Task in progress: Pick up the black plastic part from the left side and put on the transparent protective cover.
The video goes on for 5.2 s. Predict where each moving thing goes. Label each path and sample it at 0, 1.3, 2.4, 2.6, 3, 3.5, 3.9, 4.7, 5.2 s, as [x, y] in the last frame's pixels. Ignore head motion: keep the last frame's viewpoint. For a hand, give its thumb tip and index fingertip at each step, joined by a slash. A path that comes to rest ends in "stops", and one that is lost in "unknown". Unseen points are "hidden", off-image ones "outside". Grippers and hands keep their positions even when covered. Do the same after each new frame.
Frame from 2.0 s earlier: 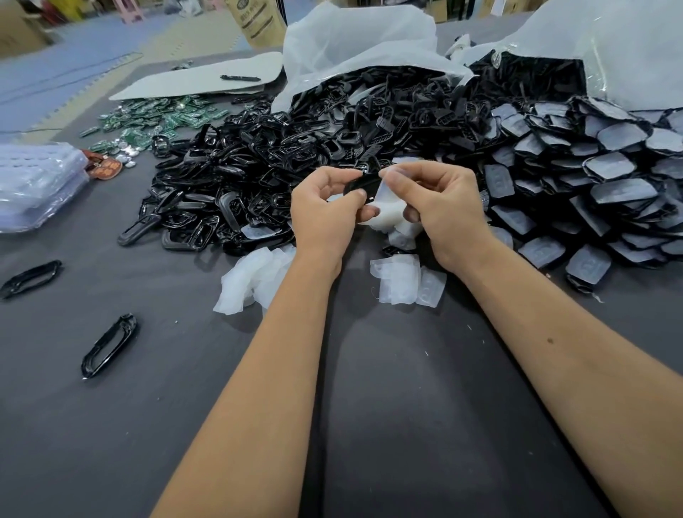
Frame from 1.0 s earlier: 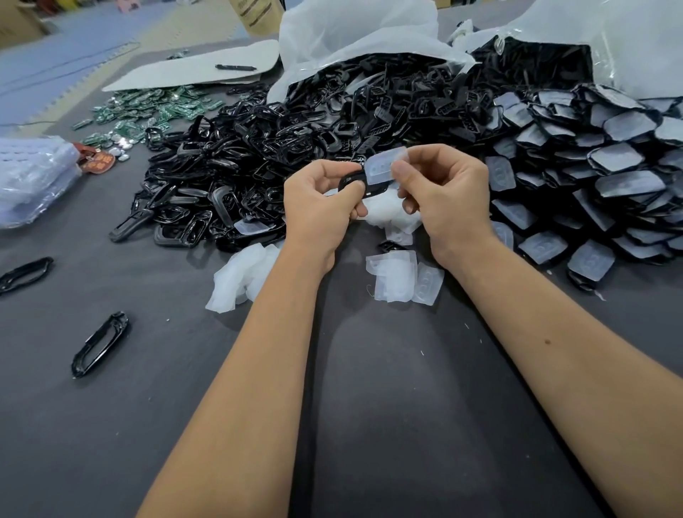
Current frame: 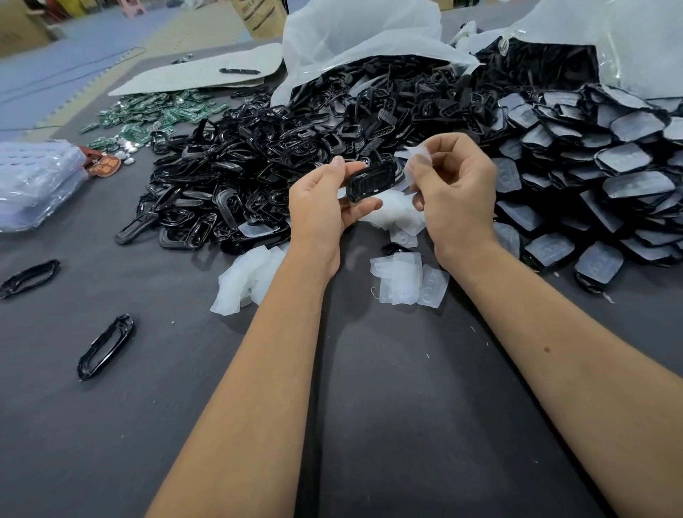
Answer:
translucent protective cover: [412, 161] [375, 186] [374, 187] [374, 188] [378, 186] [378, 186] [379, 187] [376, 187] [365, 181]
left hand: [339, 162]/[364, 173] [353, 175]/[373, 176] [369, 193]/[374, 177] [368, 191]/[374, 178] [365, 190]/[370, 176] [370, 188]/[373, 175] [371, 191]/[373, 177] [368, 195]/[368, 178] [353, 188]/[358, 178]
right hand: [418, 159]/[418, 159] [380, 174]/[393, 183] [380, 175]/[393, 183] [380, 176]/[393, 183] [384, 167]/[405, 172] [389, 178]/[396, 181] [400, 180]/[394, 180] [395, 181]/[386, 176] [368, 195]/[364, 172]

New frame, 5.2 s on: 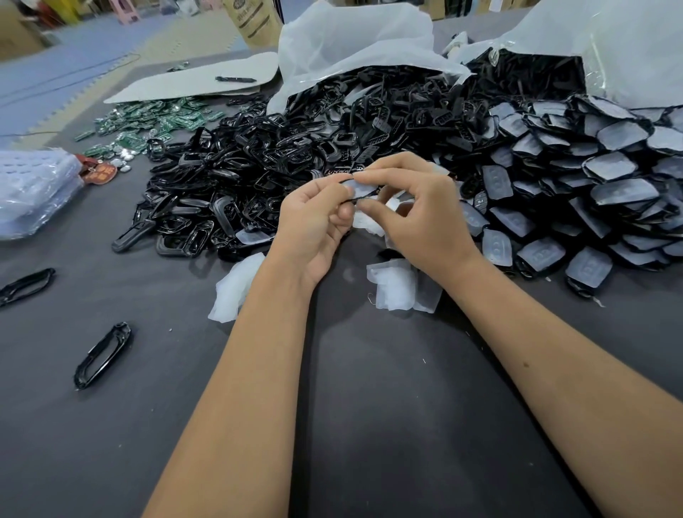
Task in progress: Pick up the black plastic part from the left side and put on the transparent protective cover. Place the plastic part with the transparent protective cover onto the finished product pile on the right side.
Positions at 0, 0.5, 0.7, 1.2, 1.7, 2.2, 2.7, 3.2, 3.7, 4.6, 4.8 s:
black key fob shell: [361, 192] [368, 173] [363, 176] [359, 178] [364, 178] [362, 182] [372, 168] [521, 88] hidden hidden hidden
left hand: [349, 196]/[354, 186] [357, 178]/[360, 178] [353, 179]/[360, 178] [350, 179]/[355, 182] [352, 179]/[356, 185] [349, 182]/[351, 190] [344, 167]/[363, 174] [500, 93]/[485, 88] [466, 133]/[456, 114] [304, 165]/[310, 175] [298, 179]/[302, 183]
right hand: [364, 203]/[360, 180] [381, 176]/[375, 187] [381, 185]/[374, 172] [375, 191]/[378, 181] [378, 198]/[379, 184] [376, 202]/[377, 186] [394, 189]/[389, 173] [565, 81]/[552, 67] [543, 77]/[527, 84] [398, 179]/[380, 179] [361, 175]/[378, 181]

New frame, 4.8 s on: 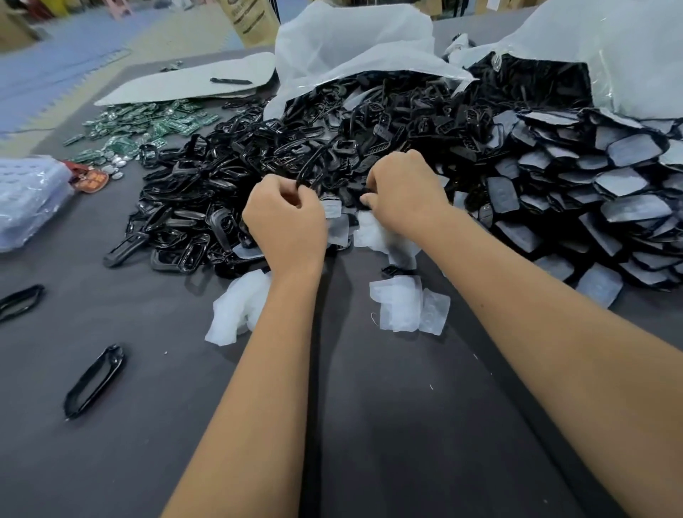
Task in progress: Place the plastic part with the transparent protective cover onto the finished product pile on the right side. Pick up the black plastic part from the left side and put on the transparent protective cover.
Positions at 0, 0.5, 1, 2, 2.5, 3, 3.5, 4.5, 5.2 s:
black key fob shell: [311, 169] [329, 175] [359, 185] [373, 200] [374, 196] [370, 195] [352, 192] [353, 199] [360, 194]
black button insert: hidden [385, 173] [383, 191] [375, 204] [375, 201] [372, 199] [356, 195] hidden [365, 195]
translucent protective cover: hidden hidden [383, 290] [383, 290] [383, 290] [383, 290] [384, 289] [371, 192] [393, 173]
left hand: [297, 192]/[301, 196] [323, 192]/[326, 162] [347, 196]/[352, 191] [355, 203]/[367, 189] [364, 204]/[367, 189] [351, 205]/[353, 192] [343, 200]/[343, 187] [344, 209]/[350, 188] [352, 202]/[355, 184]
right hand: [361, 186]/[380, 191] [389, 182]/[382, 167] [386, 204]/[380, 180] [383, 194]/[399, 199] [381, 195]/[399, 197] [379, 202]/[410, 184] [373, 286]/[377, 278] [381, 186]/[384, 189] [400, 178]/[402, 175]

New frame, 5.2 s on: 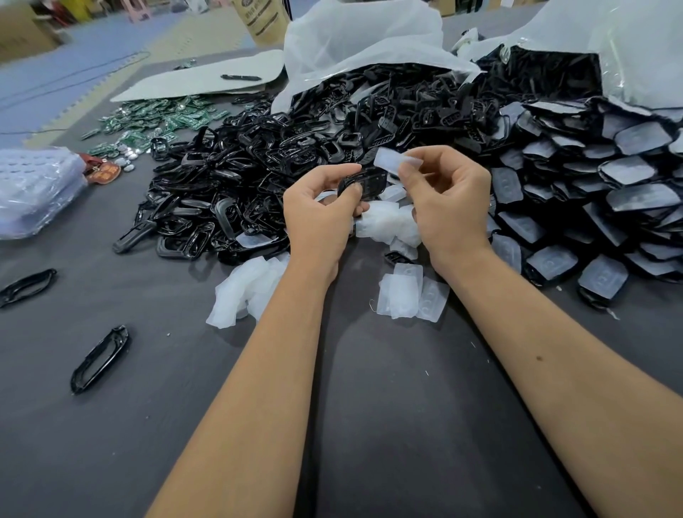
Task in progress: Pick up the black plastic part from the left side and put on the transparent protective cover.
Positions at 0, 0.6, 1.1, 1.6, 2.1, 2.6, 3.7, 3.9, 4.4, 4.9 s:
black key fob shell: [363, 184] [366, 187] [366, 189] [372, 186] [373, 187] [372, 189] [376, 190] [380, 193] [380, 194] [375, 195]
translucent protective cover: [396, 162] [373, 181] [372, 186] [373, 186] [374, 187] [373, 190] [377, 194] stops
left hand: [355, 191]/[358, 173] [339, 165]/[369, 169] [342, 171]/[369, 170] [361, 192]/[367, 172] [360, 190]/[367, 175] [363, 190]/[367, 178] [364, 196]/[373, 178] [369, 197]/[376, 179] [368, 193]/[375, 181] [366, 192]/[370, 181]
right hand: [402, 167]/[404, 164] [385, 177]/[395, 184] [385, 182]/[394, 188] [385, 181]/[395, 189] [383, 182]/[394, 193] [381, 183]/[397, 176] [387, 194]/[392, 180] [386, 190]/[392, 186] [387, 189]/[390, 190] [392, 186]/[388, 188]

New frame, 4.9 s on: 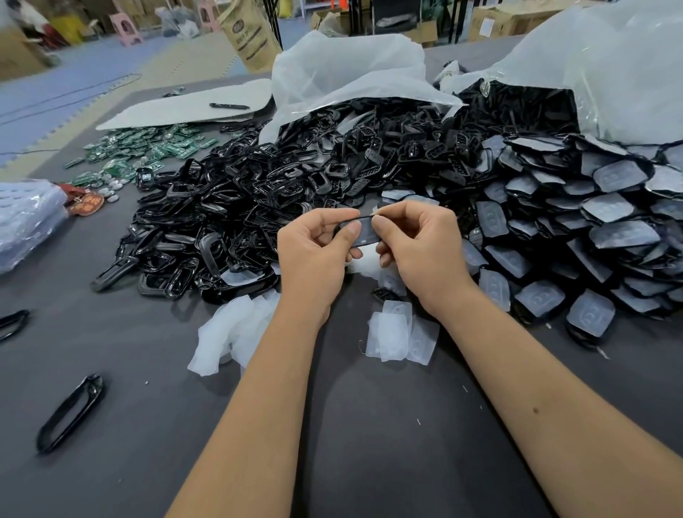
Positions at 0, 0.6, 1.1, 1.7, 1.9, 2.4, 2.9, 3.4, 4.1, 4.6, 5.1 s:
black key fob shell: [362, 230] [362, 234] [355, 226] [358, 212] [357, 213] [351, 214] [353, 213] [358, 214] [357, 211] [482, 130] hidden
left hand: [353, 227]/[357, 217] [356, 231]/[358, 218] [345, 227]/[345, 214] [339, 211]/[352, 211] [336, 209]/[350, 213] [331, 206]/[347, 210] [332, 207]/[346, 212] [337, 209]/[349, 216] [338, 203]/[361, 206] [456, 144]/[466, 122] [521, 148]/[549, 126]
right hand: [379, 221]/[374, 223] [382, 224]/[375, 223] [368, 232]/[357, 215] [375, 216]/[366, 214] [374, 221]/[360, 210] [364, 230]/[366, 212] [366, 235]/[360, 215] [371, 234]/[376, 201] [367, 233]/[376, 200] [502, 145]/[496, 129] [646, 107]/[608, 92]

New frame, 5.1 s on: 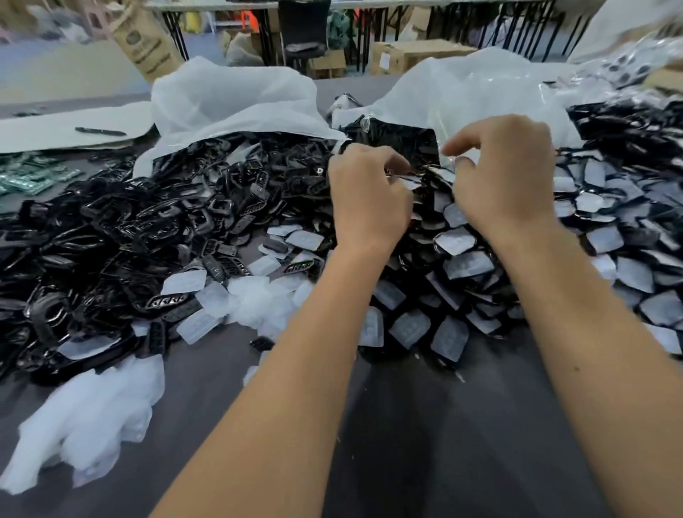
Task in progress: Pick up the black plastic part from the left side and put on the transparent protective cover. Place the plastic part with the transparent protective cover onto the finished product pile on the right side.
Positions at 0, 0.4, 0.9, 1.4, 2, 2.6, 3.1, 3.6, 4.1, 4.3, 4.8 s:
black key fob shell: hidden hidden hidden [166, 254] [178, 261] [142, 257] [164, 261] [194, 263] [227, 262] [230, 265] [235, 267]
black button insert: hidden hidden [267, 251] [238, 262] [250, 249] [242, 253] [232, 262] [234, 259] [230, 266] [230, 269] [238, 270]
left hand: [382, 188]/[404, 168] [239, 258]/[232, 243] [187, 250]/[182, 234] [171, 261]/[164, 267] [189, 250]/[177, 262] [111, 256]/[148, 253] [140, 253]/[165, 254] [175, 259]/[177, 258] [203, 269]/[223, 253] [203, 271]/[225, 255] [225, 266]/[225, 256]
right hand: [471, 156]/[444, 141] [321, 259]/[298, 252] [283, 255]/[271, 249] [246, 268]/[241, 263] [249, 256]/[255, 232] [237, 265]/[236, 243] [251, 255]/[253, 256] [253, 254]/[257, 257] [250, 258]/[256, 263] [249, 263]/[256, 267] [254, 262]/[259, 265]

